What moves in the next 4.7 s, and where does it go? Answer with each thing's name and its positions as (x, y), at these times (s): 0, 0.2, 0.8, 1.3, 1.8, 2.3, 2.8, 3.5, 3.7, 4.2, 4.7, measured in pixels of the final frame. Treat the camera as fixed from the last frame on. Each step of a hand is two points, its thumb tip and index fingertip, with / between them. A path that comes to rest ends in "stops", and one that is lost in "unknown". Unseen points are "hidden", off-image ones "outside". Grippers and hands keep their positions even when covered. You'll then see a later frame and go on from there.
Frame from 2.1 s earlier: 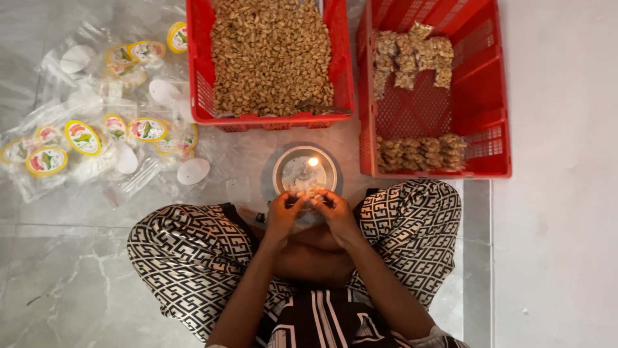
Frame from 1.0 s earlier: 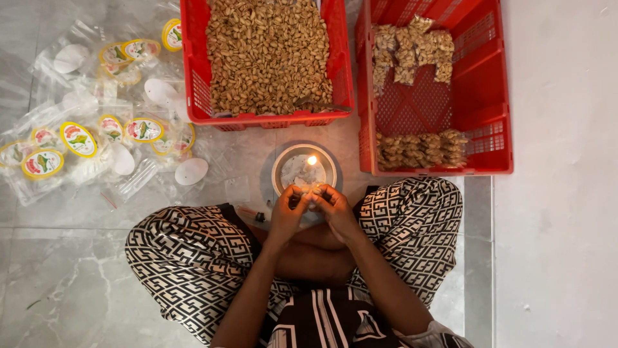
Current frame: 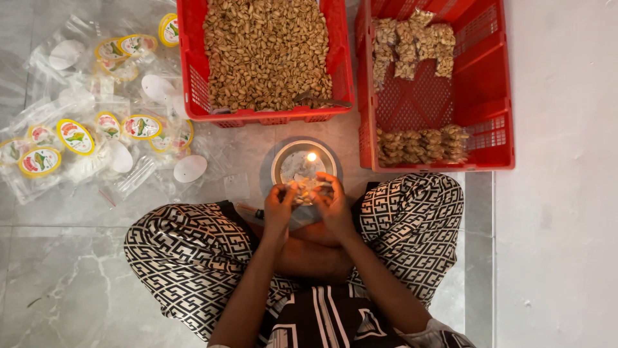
small clear packet of peanuts: (306, 191) (303, 193) (304, 191) (307, 191) (307, 191) (305, 190) (302, 193) (306, 197) (306, 195) (308, 196) (336, 185)
left hand: (297, 184)/(294, 189) (294, 185)/(292, 193) (311, 186)/(302, 191) (316, 197)/(304, 191) (311, 187)/(305, 191) (303, 186)/(300, 188) (288, 177)/(295, 177) (307, 186)/(304, 187) (306, 186)/(303, 189) (310, 189)/(306, 193) (281, 179)/(287, 174)
right hand: (308, 194)/(316, 180) (302, 207)/(297, 192) (307, 191)/(306, 189) (314, 186)/(314, 188) (308, 189)/(309, 189) (310, 193)/(311, 185) (312, 189)/(312, 188) (307, 193)/(309, 195) (308, 192)/(309, 196) (313, 189)/(314, 196) (349, 182)/(349, 177)

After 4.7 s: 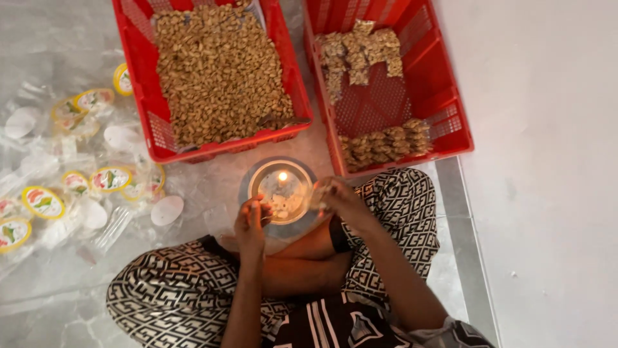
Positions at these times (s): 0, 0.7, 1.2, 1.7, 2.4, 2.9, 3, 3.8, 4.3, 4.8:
small clear packet of peanuts: (311, 198) (372, 95) (383, 41) stops
small clear packet of peanuts: hidden hidden hidden hidden (408, 127) (390, 119) (380, 132) (292, 218) (289, 219) (286, 219)
left hand: (254, 203)/(260, 197) (251, 204)/(258, 198) (255, 205)/(260, 199) (255, 206)/(260, 200) (256, 205)/(261, 199) (262, 210)/(264, 204) (271, 209)/(267, 202) (292, 214)/(288, 209) (285, 208)/(284, 211) (278, 206)/(278, 210)
right hand: (317, 194)/(317, 189) (382, 90)/(383, 83) (402, 105)/(398, 108) (408, 136)/(402, 126) (417, 127)/(404, 128) (405, 116)/(401, 115) (398, 125)/(393, 128) (289, 211)/(289, 207) (286, 207)/(288, 206) (288, 204)/(286, 201)

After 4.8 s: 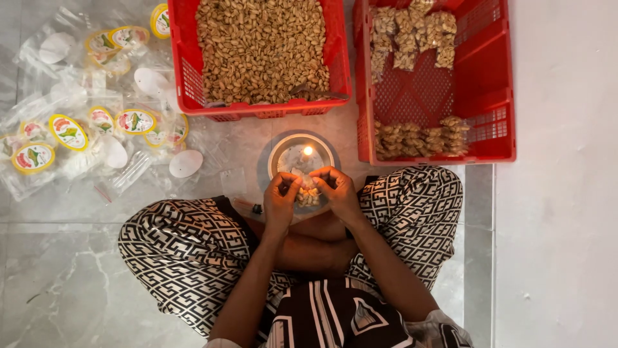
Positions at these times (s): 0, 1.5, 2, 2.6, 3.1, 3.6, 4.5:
small clear packet of peanuts: (307, 192) (306, 189) (307, 193) (308, 189) (307, 191) (311, 188) (306, 178)
right hand: (312, 178)/(310, 174) (312, 177)/(307, 172) (303, 180)/(306, 182) (310, 170)/(310, 180) (304, 178)/(307, 183) (312, 171)/(313, 177) (311, 160)/(312, 162)

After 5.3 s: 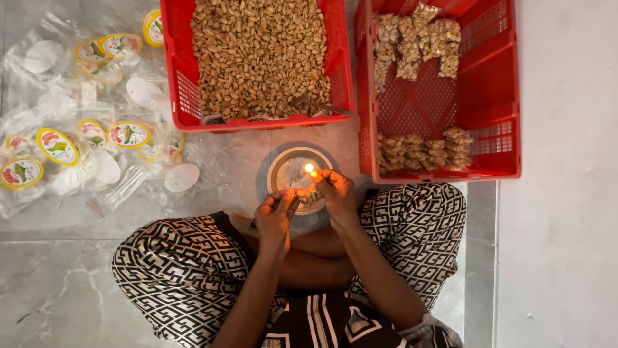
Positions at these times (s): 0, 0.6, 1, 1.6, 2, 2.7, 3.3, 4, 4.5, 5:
small clear packet of peanuts: (308, 196) (309, 189) (313, 186) (316, 183) (320, 182) (325, 181) (324, 191) (312, 207) (309, 210) (303, 209)
left hand: (291, 191)/(291, 195) (294, 187)/(294, 190) (297, 184)/(297, 185) (303, 179)/(303, 180) (305, 176)/(306, 178) (310, 171)/(311, 177) (310, 180)/(311, 182) (290, 193)/(303, 191) (299, 206)/(294, 199) (304, 207)/(297, 201)
right hand: (310, 174)/(311, 179) (315, 172)/(315, 177) (318, 169)/(317, 172) (324, 166)/(324, 169) (328, 165)/(327, 169) (335, 167)/(333, 170) (336, 175)/(335, 180) (323, 188)/(315, 193) (344, 192)/(323, 186) (304, 211)/(307, 206)

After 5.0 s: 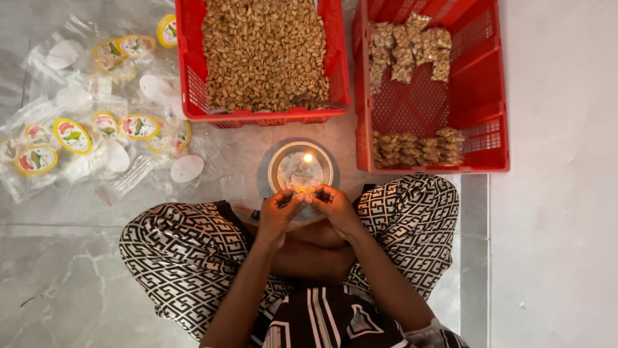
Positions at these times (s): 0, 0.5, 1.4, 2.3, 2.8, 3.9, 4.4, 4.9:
left hand: (304, 195)/(297, 190) (303, 195)/(297, 195) (307, 193)/(300, 195) (313, 194)/(307, 197) (307, 192)/(303, 192) (311, 196)/(303, 202) (307, 188)/(302, 189) (300, 187)/(299, 191)
right hand: (304, 198)/(307, 194) (303, 200)/(307, 199) (307, 193)/(309, 195) (315, 186)/(314, 187) (308, 192)/(307, 194) (308, 191)/(305, 192) (304, 194)/(304, 198) (293, 208)/(297, 208)

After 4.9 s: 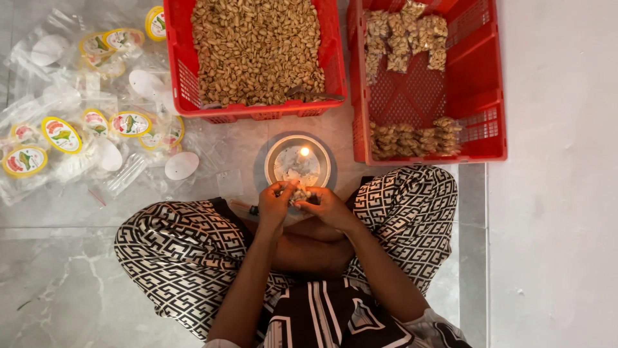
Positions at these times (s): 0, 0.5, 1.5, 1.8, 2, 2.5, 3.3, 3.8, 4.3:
small clear packet of peanuts: (299, 193) (295, 189) (301, 186) (302, 186) (302, 182) (303, 190) (302, 189) (301, 184) (368, 154)
left hand: (298, 181)/(296, 185) (282, 177)/(283, 186) (301, 181)/(296, 190) (281, 171)/(299, 178) (302, 187)/(290, 168) (305, 185)/(300, 185) (304, 185)/(303, 183) (295, 184)/(295, 177) (280, 178)/(283, 171)
right hand: (291, 203)/(295, 203) (294, 203)/(300, 173) (299, 192)/(303, 189) (306, 194)/(307, 185) (317, 188)/(314, 170) (305, 188)/(309, 188) (301, 195)/(305, 191) (305, 194)/(309, 190) (382, 153)/(375, 152)

